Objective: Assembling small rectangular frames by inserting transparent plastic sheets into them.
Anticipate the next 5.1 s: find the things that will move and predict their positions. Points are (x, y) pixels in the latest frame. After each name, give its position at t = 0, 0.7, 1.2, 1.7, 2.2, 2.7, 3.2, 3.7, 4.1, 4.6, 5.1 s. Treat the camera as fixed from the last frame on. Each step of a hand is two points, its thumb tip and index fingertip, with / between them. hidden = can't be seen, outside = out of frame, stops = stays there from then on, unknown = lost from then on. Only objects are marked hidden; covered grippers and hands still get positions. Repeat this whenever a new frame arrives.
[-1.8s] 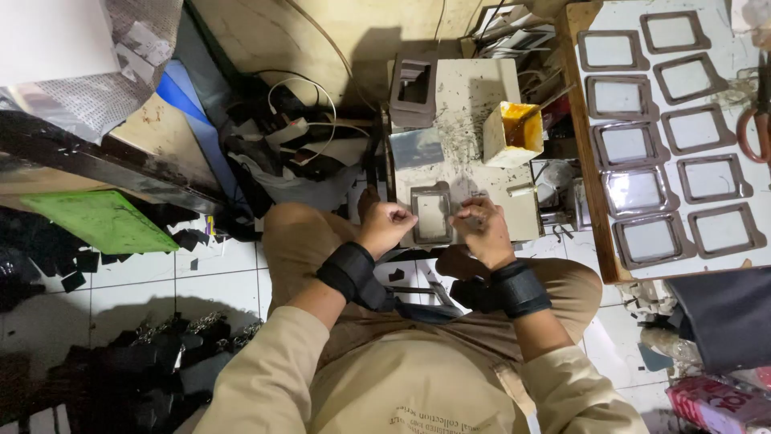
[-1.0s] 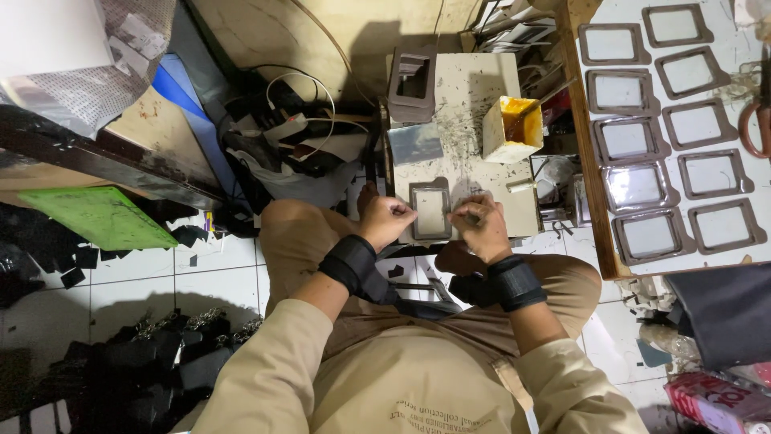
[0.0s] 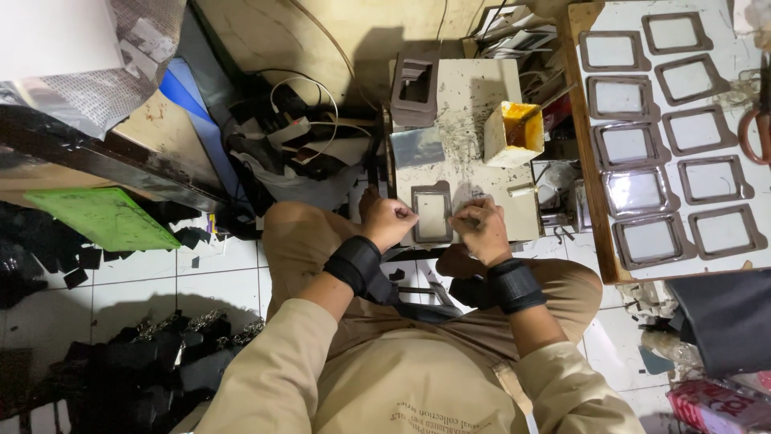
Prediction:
left hand: (415, 216)/(414, 218) (416, 215)/(414, 217) (416, 214)/(413, 219) (418, 215)/(413, 218) (416, 217)/(414, 219) (418, 218)/(415, 219) (417, 218)/(414, 218) (417, 219)/(409, 218) (418, 216)/(416, 197) (419, 216)/(419, 201) (419, 212)/(420, 205)
right hand: (449, 223)/(455, 220) (448, 222)/(455, 219) (447, 222)/(455, 220) (449, 223)/(454, 219) (448, 223)/(454, 220) (447, 223)/(454, 219) (447, 224)/(450, 211) (463, 217)/(466, 203) (460, 214)/(468, 203) (458, 213)/(465, 202) (432, 204)/(458, 190)

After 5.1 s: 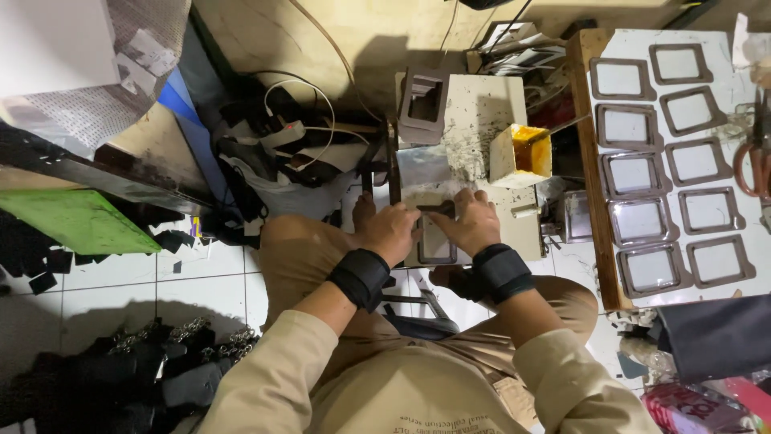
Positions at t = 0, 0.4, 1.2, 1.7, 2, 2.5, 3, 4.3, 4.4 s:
left hand: (418, 225)/(419, 217) (416, 227)/(418, 224) (418, 224)/(419, 220) (416, 247)/(414, 222) (421, 257)/(413, 220) (420, 260)/(416, 261) (429, 252)/(414, 254) (414, 213)/(403, 196) (415, 212)/(404, 195)
right hand: (431, 218)/(458, 204) (430, 216)/(460, 206) (452, 223)/(450, 216) (453, 250)/(449, 214) (450, 259)/(453, 211) (426, 261)/(449, 199) (437, 258)/(465, 204) (449, 222)/(473, 173) (448, 221)/(472, 176)

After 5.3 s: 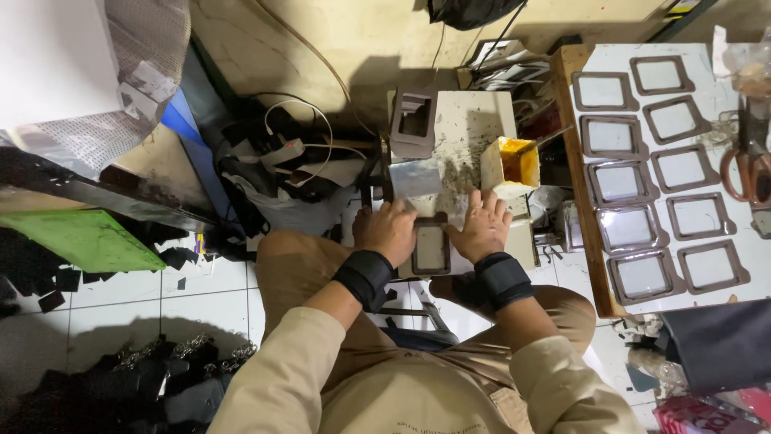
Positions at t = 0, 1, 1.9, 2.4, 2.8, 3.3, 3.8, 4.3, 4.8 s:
brown rectangular frame: (430, 245) (457, 233) (685, 93) (623, 60) (602, 84) stops
transparent plastic sheet: (430, 246) (455, 236) (662, 94) (612, 62) hidden hidden hidden hidden hidden
brown rectangular frame: hidden hidden hidden hidden hidden (417, 111) (415, 112) (459, 154) (439, 228)
small glue applicator: hidden hidden hidden hidden hidden hidden hidden (518, 208) (530, 193)
left hand: (420, 228)/(411, 219) (434, 224)/(436, 198) (415, 247)/(422, 217) (414, 253)/(418, 222) (413, 251)/(418, 222) (415, 158)/(416, 143) (412, 136)/(407, 136) (446, 193)/(452, 189) (434, 252)/(431, 250)
right hand: (449, 228)/(471, 197) (477, 233)/(482, 219) (704, 91)/(715, 83) (643, 64)/(650, 59) (637, 94)/(659, 84) (492, 185)/(487, 188) (462, 227)/(461, 221) (515, 219)/(512, 206) (512, 228)/(507, 220)

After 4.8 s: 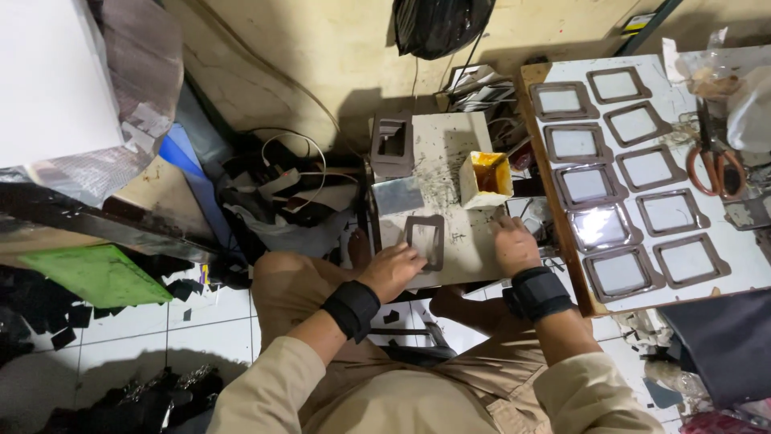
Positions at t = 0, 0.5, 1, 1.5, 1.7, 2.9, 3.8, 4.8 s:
small glue applicator: (504, 202) (513, 181) (498, 174) (492, 174) (491, 175) (410, 229) (411, 238) (498, 187)
left hand: (422, 266)/(419, 264) (423, 273)/(422, 255) (421, 267)/(405, 246) (404, 241)/(411, 229) (394, 241)/(402, 232) (405, 260)/(401, 229) (403, 261)/(399, 225) (400, 256)/(410, 238)
right hand: (499, 238)/(494, 230) (516, 187)/(519, 176) (499, 176)/(502, 167) (493, 177)/(495, 168) (496, 176)/(498, 166) (414, 230)/(414, 220) (414, 239)/(413, 233) (504, 193)/(508, 180)

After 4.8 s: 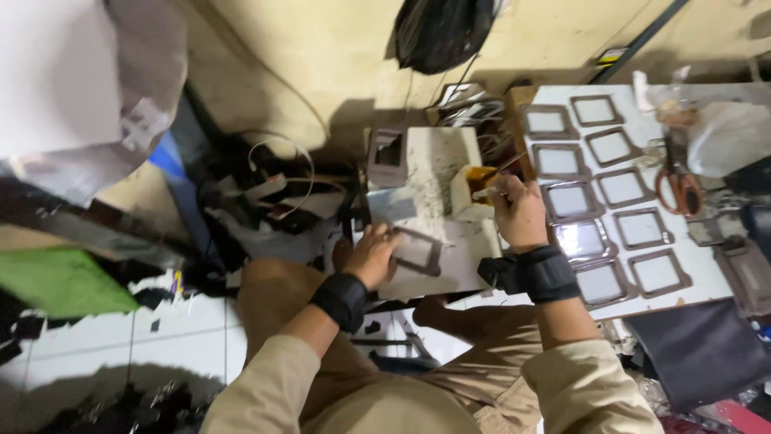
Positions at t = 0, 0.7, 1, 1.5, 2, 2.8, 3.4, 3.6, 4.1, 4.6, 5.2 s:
small glue applicator: (485, 193) (481, 182) (487, 189) (412, 225) (411, 226) (410, 233) (413, 256) (413, 262) (484, 181) (475, 177) (467, 197)
left hand: (388, 260)/(399, 242) (391, 249)/(391, 236) (397, 257)/(394, 238) (413, 275)/(395, 237) (418, 284)/(396, 238) (409, 280)/(395, 236) (411, 280)/(392, 236) (408, 278)/(391, 236) (388, 270)/(387, 251) (400, 271)/(386, 254) (392, 249)/(399, 235)
right hand: (491, 199)/(495, 187) (487, 185)/(488, 175) (493, 189)/(492, 179) (415, 221)/(417, 213) (414, 225)/(414, 217) (415, 234)/(415, 227) (416, 258)/(413, 251) (418, 260)/(413, 257) (489, 185)/(492, 177) (478, 178)/(479, 171) (481, 194)/(472, 184)

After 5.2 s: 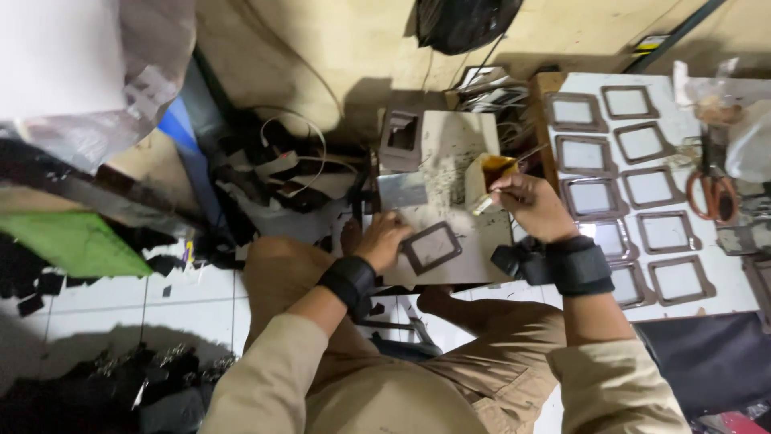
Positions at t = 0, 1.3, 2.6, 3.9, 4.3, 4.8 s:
small glue applicator: (485, 203) (421, 240) (502, 188) (434, 225) (419, 229) (419, 233)
left hand: (403, 248)/(411, 234) (403, 243)/(395, 242) (412, 245)/(418, 237) (402, 230)/(403, 226) stops
right hand: (501, 201)/(491, 189) (421, 241)/(420, 234) (508, 191)/(510, 182) (445, 224)/(439, 214) (425, 227)/(423, 219) (424, 234)/(424, 225)

